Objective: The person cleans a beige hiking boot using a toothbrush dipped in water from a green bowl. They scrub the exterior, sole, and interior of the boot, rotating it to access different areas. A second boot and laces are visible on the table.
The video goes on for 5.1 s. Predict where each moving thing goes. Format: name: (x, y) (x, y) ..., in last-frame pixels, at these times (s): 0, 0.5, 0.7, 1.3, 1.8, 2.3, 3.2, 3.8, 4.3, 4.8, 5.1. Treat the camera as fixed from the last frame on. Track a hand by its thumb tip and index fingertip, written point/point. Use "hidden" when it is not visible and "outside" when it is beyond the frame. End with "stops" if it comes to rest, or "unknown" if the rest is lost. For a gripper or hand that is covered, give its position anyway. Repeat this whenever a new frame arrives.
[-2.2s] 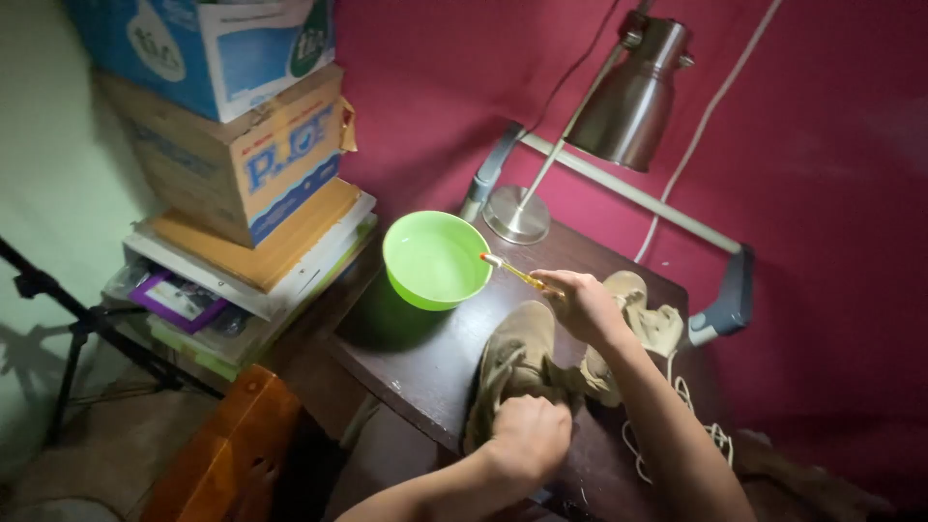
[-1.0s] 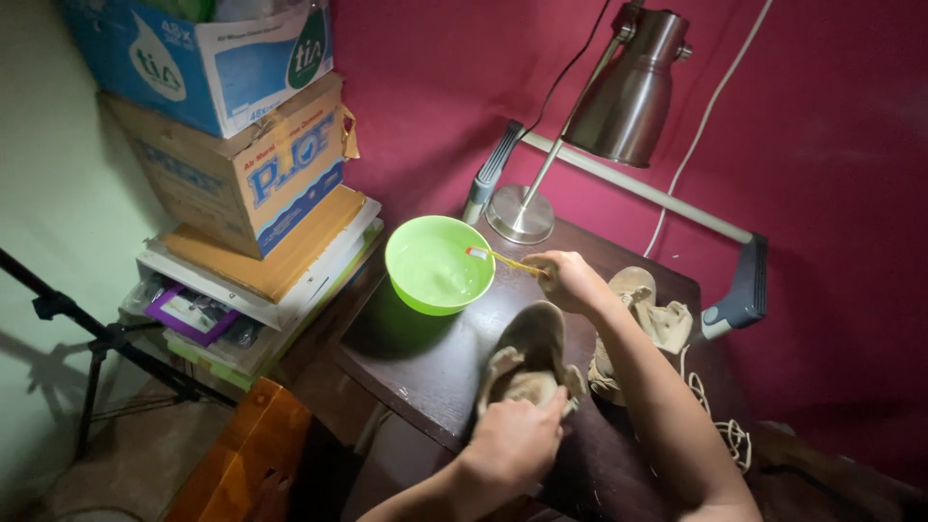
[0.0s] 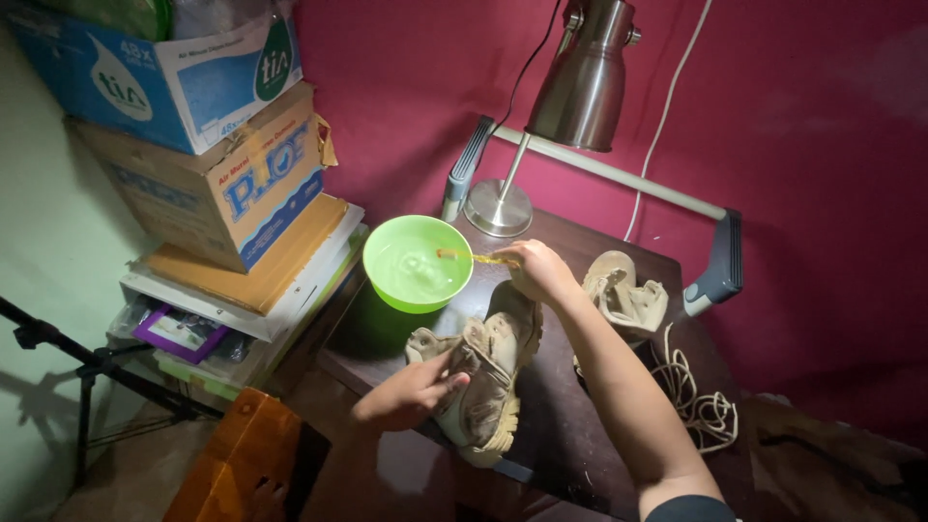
beige hiking boot: (486, 370) (487, 365) (499, 362) (522, 356) (515, 382) (509, 379) (496, 379) (498, 378) (506, 383) stops
yellow toothbrush: (478, 258) (491, 246) (526, 246) (596, 402) (530, 391) (575, 362) (557, 361) (532, 379) (580, 357) (591, 353) (568, 372)
left hand: (469, 379)/(477, 348) (467, 368)/(477, 342) (482, 368)/(483, 340) (494, 376)/(461, 387) (484, 400)/(480, 330) (481, 399)/(482, 325) (464, 395)/(472, 318) (462, 399)/(469, 321) (469, 422)/(493, 339) (479, 430)/(508, 352) (473, 431)/(508, 359)
right hand: (513, 264)/(492, 256) (519, 269)/(497, 243) (537, 283)/(521, 253) (602, 453)/(605, 402) (582, 431)/(546, 390) (597, 396)/(581, 361) (578, 416)/(565, 365) (569, 430)/(542, 387) (607, 411)/(584, 365) (603, 405)/(598, 360) (592, 430)/(582, 378)

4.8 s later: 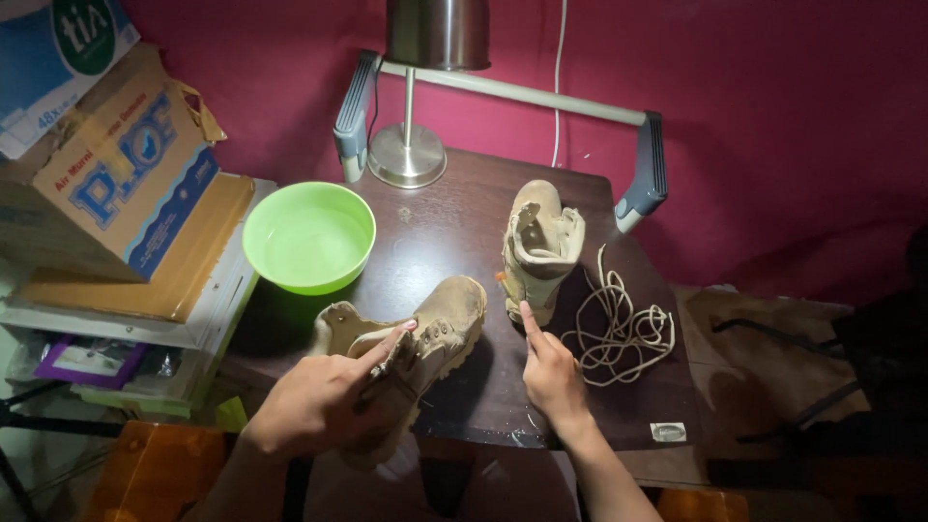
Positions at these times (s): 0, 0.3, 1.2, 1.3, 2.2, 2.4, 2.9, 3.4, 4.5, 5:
beige hiking boot: (420, 355) (417, 354) (416, 343) (412, 336) (402, 333) (393, 331) (395, 329) (392, 331) (405, 332) (412, 327)
yellow toothbrush: (515, 297) (492, 324) (488, 325) (446, 374) (466, 323) (509, 312) (451, 335) (420, 394) (365, 465) (390, 379)
left hand: (390, 412)/(409, 322) (386, 413)/(413, 328) (364, 367)/(377, 288) (367, 362)/(373, 282) (363, 374)/(352, 304) (366, 371)/(350, 303) (371, 355)/(356, 299) (339, 340)/(349, 288) (327, 342)/(357, 327) (364, 325)/(393, 326)
right hand: (534, 348)/(523, 304) (522, 377)/(506, 327) (492, 358)/(484, 317) (451, 444)/(458, 378) (436, 351)/(441, 351) (501, 338)/(500, 340) (473, 370)/(464, 336) (487, 429)/(428, 391) (441, 477)/(380, 458) (431, 414)/(400, 384)

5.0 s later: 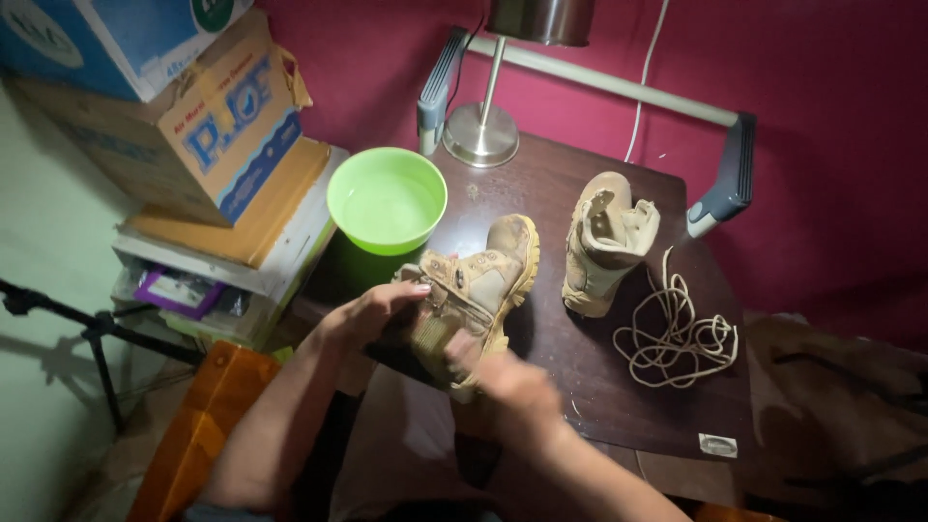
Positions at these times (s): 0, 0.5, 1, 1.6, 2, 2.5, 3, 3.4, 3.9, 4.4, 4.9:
beige hiking boot: (471, 297) (474, 303) (472, 301) (471, 303) (470, 299) (472, 307) (473, 308) (477, 306) (464, 303) (457, 309) (455, 311)
yellow toothbrush: (447, 341) (469, 391) (432, 440) (422, 437) (465, 377) (520, 292) (513, 270) (507, 304) (549, 281) (520, 289) (530, 277)
left hand: (428, 288)/(453, 294) (447, 321)/(452, 255) (443, 321)/(447, 254) (429, 321)/(447, 257) (440, 331)/(447, 252) (437, 339)/(451, 267) (436, 342)/(467, 278) (445, 359)/(463, 297) (430, 361)/(439, 304) (413, 377)/(444, 333) (417, 390)/(464, 329)
right hand: (480, 380)/(456, 346) (503, 442)/(486, 393) (462, 504)/(451, 436) (474, 481)/(437, 434) (493, 435)/(480, 378) (548, 336)/(532, 299) (545, 322)/(524, 271) (539, 352)/(521, 309) (570, 344)/(562, 291) (561, 330)/(540, 300) (574, 317)/(550, 284)

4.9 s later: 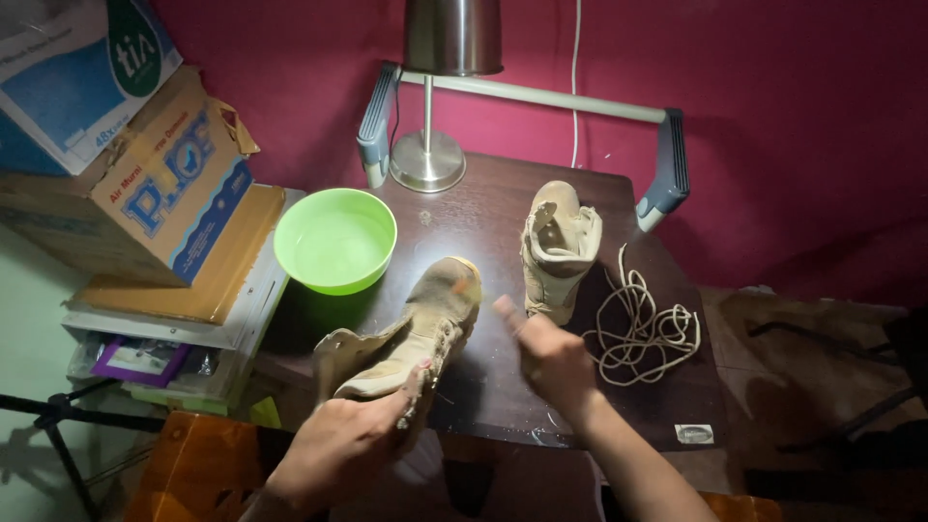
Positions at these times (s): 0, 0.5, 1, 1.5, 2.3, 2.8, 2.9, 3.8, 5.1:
beige hiking boot: (413, 345) (418, 350) (422, 357) (411, 356) (408, 367) (399, 370) (397, 368) (398, 365) (408, 346)
yellow toothbrush: (484, 299) (499, 297) (489, 296) (463, 325) (496, 316) (491, 305) (463, 361) (484, 316) (459, 360)
left hand: (385, 432)/(424, 362) (414, 438)/(458, 365) (441, 431)/(465, 376) (400, 441)/(445, 389) (367, 436)/(377, 424) (346, 410)/(357, 400) (345, 409)/(351, 400) (323, 412)/(341, 389) (357, 379)/(372, 364)
right hand: (534, 331)/(504, 303) (551, 349)/(515, 301) (546, 345)/(503, 300) (522, 348)/(481, 326) (534, 370)/(510, 324) (540, 354)/(510, 313) (512, 391)/(487, 365) (525, 349)/(501, 321) (513, 385)/(481, 364)

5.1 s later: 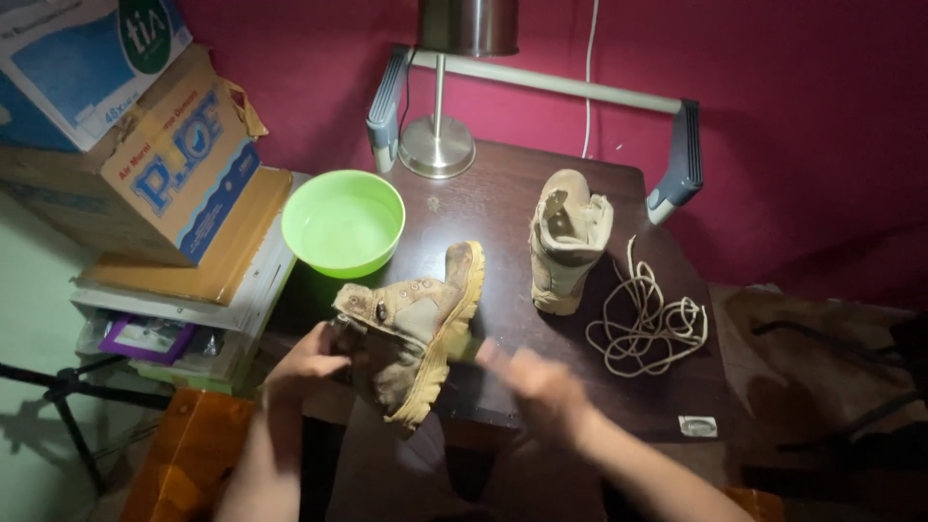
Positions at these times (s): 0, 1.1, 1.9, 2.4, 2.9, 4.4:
beige hiking boot: (413, 331) (419, 322) (421, 318) (423, 319) (432, 322) (419, 319)
yellow toothbrush: (464, 345) (444, 393) (460, 321) (424, 344) (438, 294) (500, 275)
left hand: (361, 362)/(377, 348) (384, 352)/(378, 356) (382, 353)/(396, 319) (328, 306)/(381, 315) (397, 355)/(410, 319) (380, 367)/(383, 342)
right hand: (517, 373)/(486, 350) (488, 407)/(465, 394) (514, 354)/(476, 328) (487, 356)/(436, 345) (495, 324)/(450, 284) (527, 336)/(502, 294)

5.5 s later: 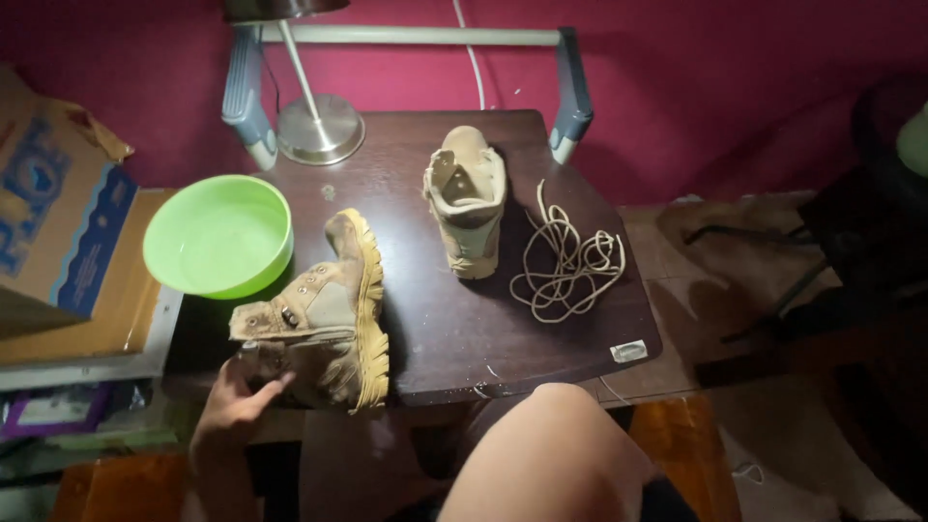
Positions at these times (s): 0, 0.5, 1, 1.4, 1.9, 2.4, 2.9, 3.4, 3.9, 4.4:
beige hiking boot: (322, 319) (338, 302) (326, 326) (345, 317) (331, 328) (340, 320) (337, 322) (340, 320) (337, 325) (346, 323)
yellow toothbrush: hidden (227, 338) (397, 269) (324, 373) (328, 387) (354, 413) (371, 374) (385, 330) (377, 395) (368, 385)
left hand: (290, 379)/(286, 363) (302, 378)/(302, 353) (287, 392)/(301, 347) (245, 331)/(299, 320) (224, 337)/(320, 316) (243, 339)/(309, 337) (237, 343)/(311, 320) (245, 333)/(307, 314) (304, 376)/(315, 336) (294, 377)/(316, 346)
right hand: (258, 444)/(276, 367) (340, 364)/(286, 334) (431, 327)/(392, 298) (384, 392)/(339, 386) (407, 385)/(351, 379) (426, 388)/(375, 386) (443, 380)/(394, 370) (447, 356)/(400, 346) (445, 419)/(403, 384) (421, 376)/(381, 361)

